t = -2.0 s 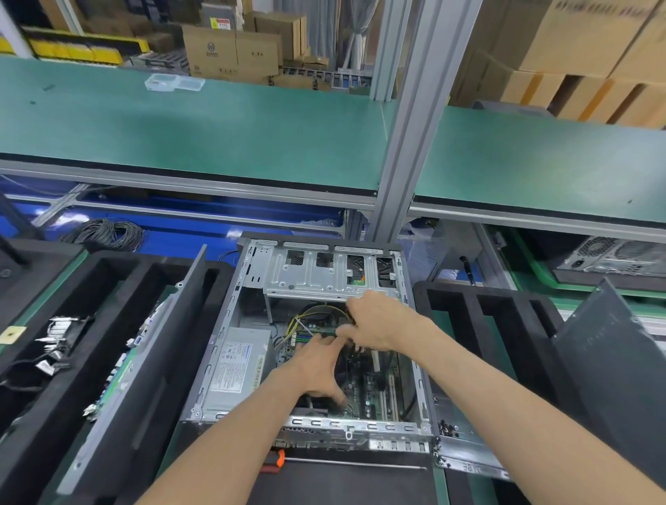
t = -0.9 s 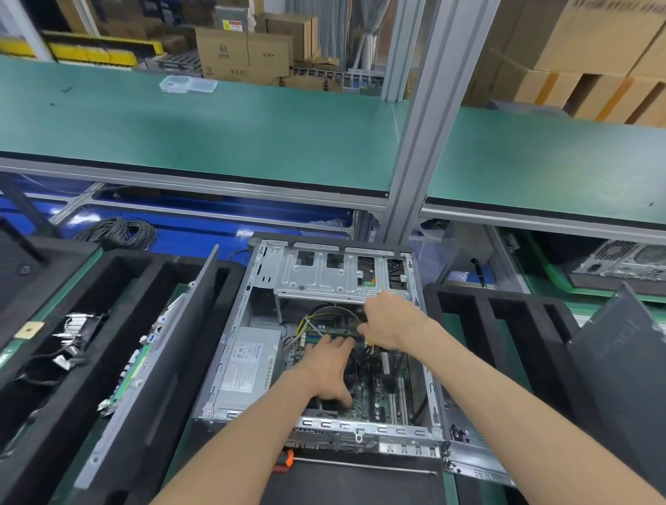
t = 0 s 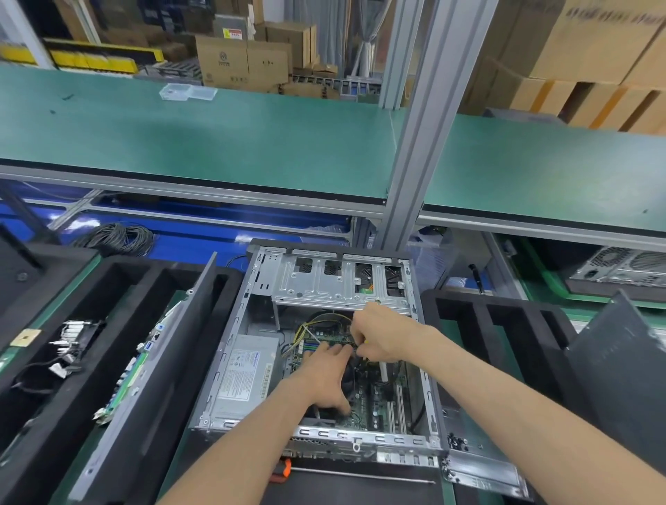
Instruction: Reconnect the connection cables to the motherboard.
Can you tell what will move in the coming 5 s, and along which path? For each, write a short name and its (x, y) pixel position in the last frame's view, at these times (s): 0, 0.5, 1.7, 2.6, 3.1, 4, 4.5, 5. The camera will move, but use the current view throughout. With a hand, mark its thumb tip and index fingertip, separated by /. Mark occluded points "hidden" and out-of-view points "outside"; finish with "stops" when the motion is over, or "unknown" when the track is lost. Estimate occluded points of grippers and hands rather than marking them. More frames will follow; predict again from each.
right hand: (367, 342)/(374, 344) (366, 343)/(364, 339) (367, 353)/(377, 354) (367, 364)/(374, 361) (369, 366)/(374, 371) (358, 386)/(351, 371) stops

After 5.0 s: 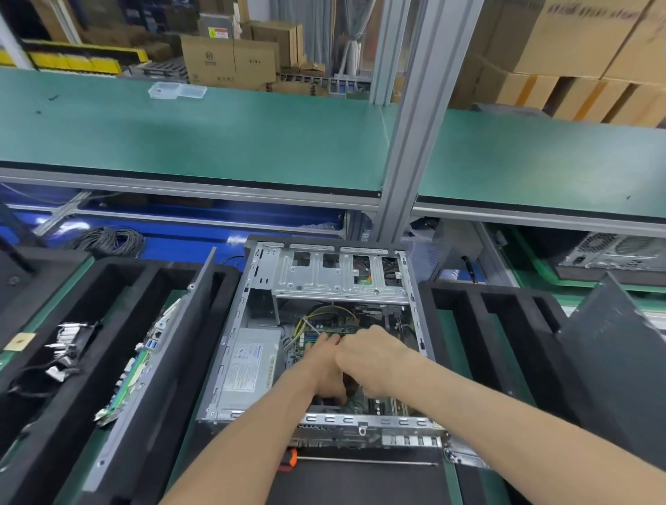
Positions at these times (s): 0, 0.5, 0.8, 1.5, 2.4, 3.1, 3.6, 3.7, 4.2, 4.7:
right hand: (360, 367)/(350, 359) (361, 372)/(348, 360) (375, 367)/(378, 364) (373, 358)/(373, 350) (375, 369)/(368, 365) (373, 359)/(380, 359) (374, 363)/(374, 357) (375, 362)/(379, 355) (366, 348)/(379, 344) (356, 356)/(367, 351)

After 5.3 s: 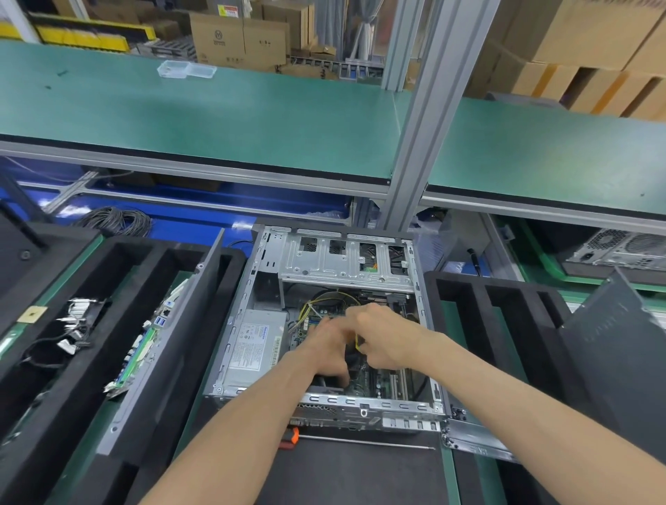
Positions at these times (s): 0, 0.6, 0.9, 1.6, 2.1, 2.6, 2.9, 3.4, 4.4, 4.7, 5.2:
yellow and black screwdriver: (358, 342) (392, 316) (395, 312) (367, 318) (369, 326) (368, 310) (360, 325) (363, 325) (370, 325) hidden hidden
left hand: (350, 388)/(350, 346) (349, 387)/(346, 335) (350, 385)/(347, 332) (351, 386)/(348, 331) (350, 385)/(347, 330) (351, 385)/(349, 329) (351, 386)/(353, 326) (351, 386)/(352, 324) (350, 386)/(347, 327) stops
right hand: (364, 343)/(350, 335) (382, 322)/(384, 323) (385, 314)/(389, 317) (358, 313)/(377, 314) (365, 309)/(383, 311) (356, 309)/(369, 304) (364, 324)/(353, 327) (359, 322)/(356, 324) (364, 310)/(372, 318) (368, 317)/(366, 310) (357, 321)/(359, 317)

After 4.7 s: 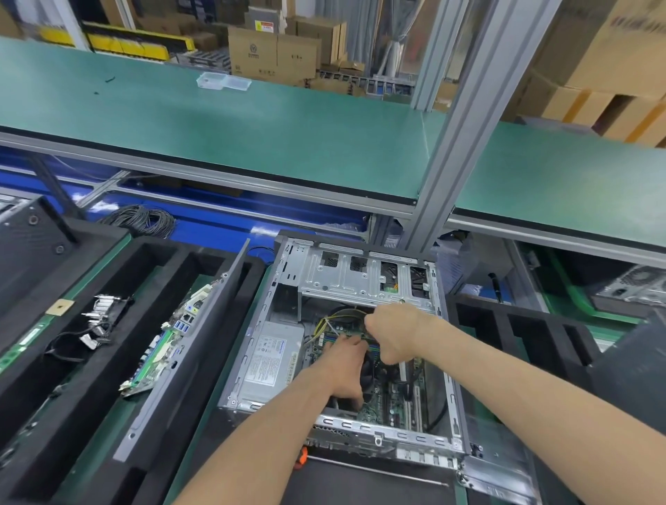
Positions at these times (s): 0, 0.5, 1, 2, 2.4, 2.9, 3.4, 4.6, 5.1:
yellow and black screwdriver: hidden hidden hidden hidden (382, 349) hidden hidden (385, 351) (374, 336)
left hand: (363, 409)/(365, 348) (366, 409)/(366, 350) (365, 411)/(366, 356) (364, 407)/(366, 355) (363, 407)/(364, 346) (364, 405)/(364, 346) (359, 412)/(364, 345) (363, 392)/(361, 339) (355, 395)/(363, 339)
right hand: (388, 340)/(386, 333) (377, 343)/(378, 339) (381, 350)/(376, 342) (375, 353)/(368, 342) (389, 333)/(397, 339) (391, 342)/(395, 344) (400, 340)/(395, 332) (367, 391)/(370, 323) (362, 393)/(372, 315)

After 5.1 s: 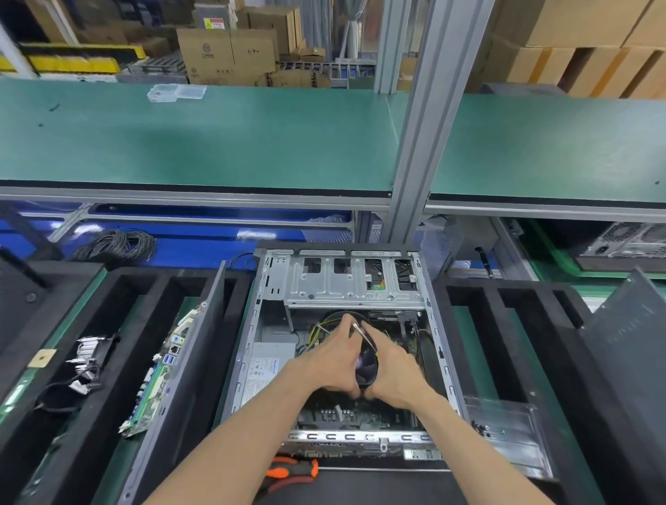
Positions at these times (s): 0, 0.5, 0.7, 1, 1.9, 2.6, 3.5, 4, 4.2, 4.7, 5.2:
yellow and black screwdriver: (366, 338) (373, 343) (376, 341) (377, 340) (376, 342) (377, 340) (444, 311) (520, 317) (534, 329) (550, 353) (550, 360)
CPU fan with heatsink: (365, 363) (356, 362) (359, 362) (360, 360) (362, 365) (360, 361) (410, 297) (488, 299) (511, 306) (511, 330) (494, 346)
left hand: (356, 400)/(358, 342) (305, 351)/(321, 344) (305, 339)/(312, 352) (308, 354)/(305, 351) (314, 355)/(317, 356) (316, 340)/(319, 341) (398, 280)/(398, 274) (489, 326)/(483, 277) (512, 333)/(506, 289) (504, 360)/(499, 319) (493, 369)/(485, 329)
right hand: (362, 398)/(362, 317) (369, 397)/(365, 340) (377, 395)/(370, 345) (380, 391)/(371, 344) (382, 385)/(373, 341) (378, 395)/(370, 345) (403, 341)/(415, 287) (489, 339)/(486, 291) (507, 346)/(504, 295) (542, 364)/(532, 331) (545, 369)/(534, 341)

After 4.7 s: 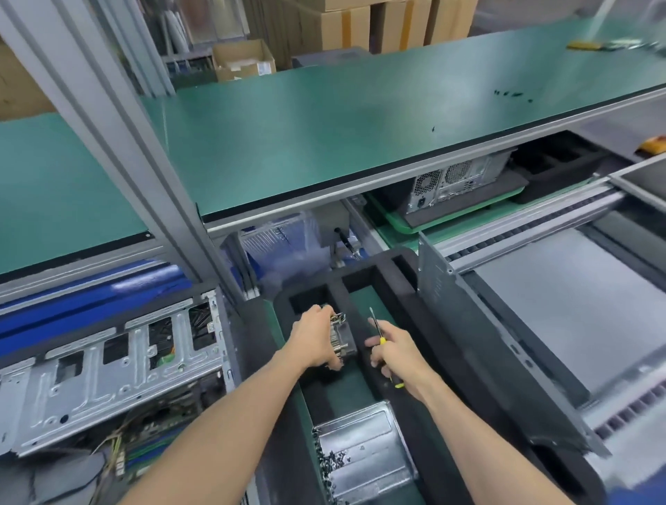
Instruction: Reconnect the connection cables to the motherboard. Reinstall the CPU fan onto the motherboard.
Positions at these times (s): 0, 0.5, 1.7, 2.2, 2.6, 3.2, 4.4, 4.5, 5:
yellow and black screwdriver: (383, 343) (399, 336) outside outside outside hidden hidden hidden hidden
CPU fan with heatsink: (341, 335) (344, 348) hidden (325, 372) stops
left hand: (343, 371)/(331, 325) (349, 375)/(335, 331) (179, 356)/(184, 360) (101, 488)/(103, 496) outside outside outside outside outside
right hand: (378, 359)/(366, 322) (385, 360)/(373, 331) (227, 403)/(213, 382) (163, 496)/(151, 487) outside/(160, 499) outside outside outside outside

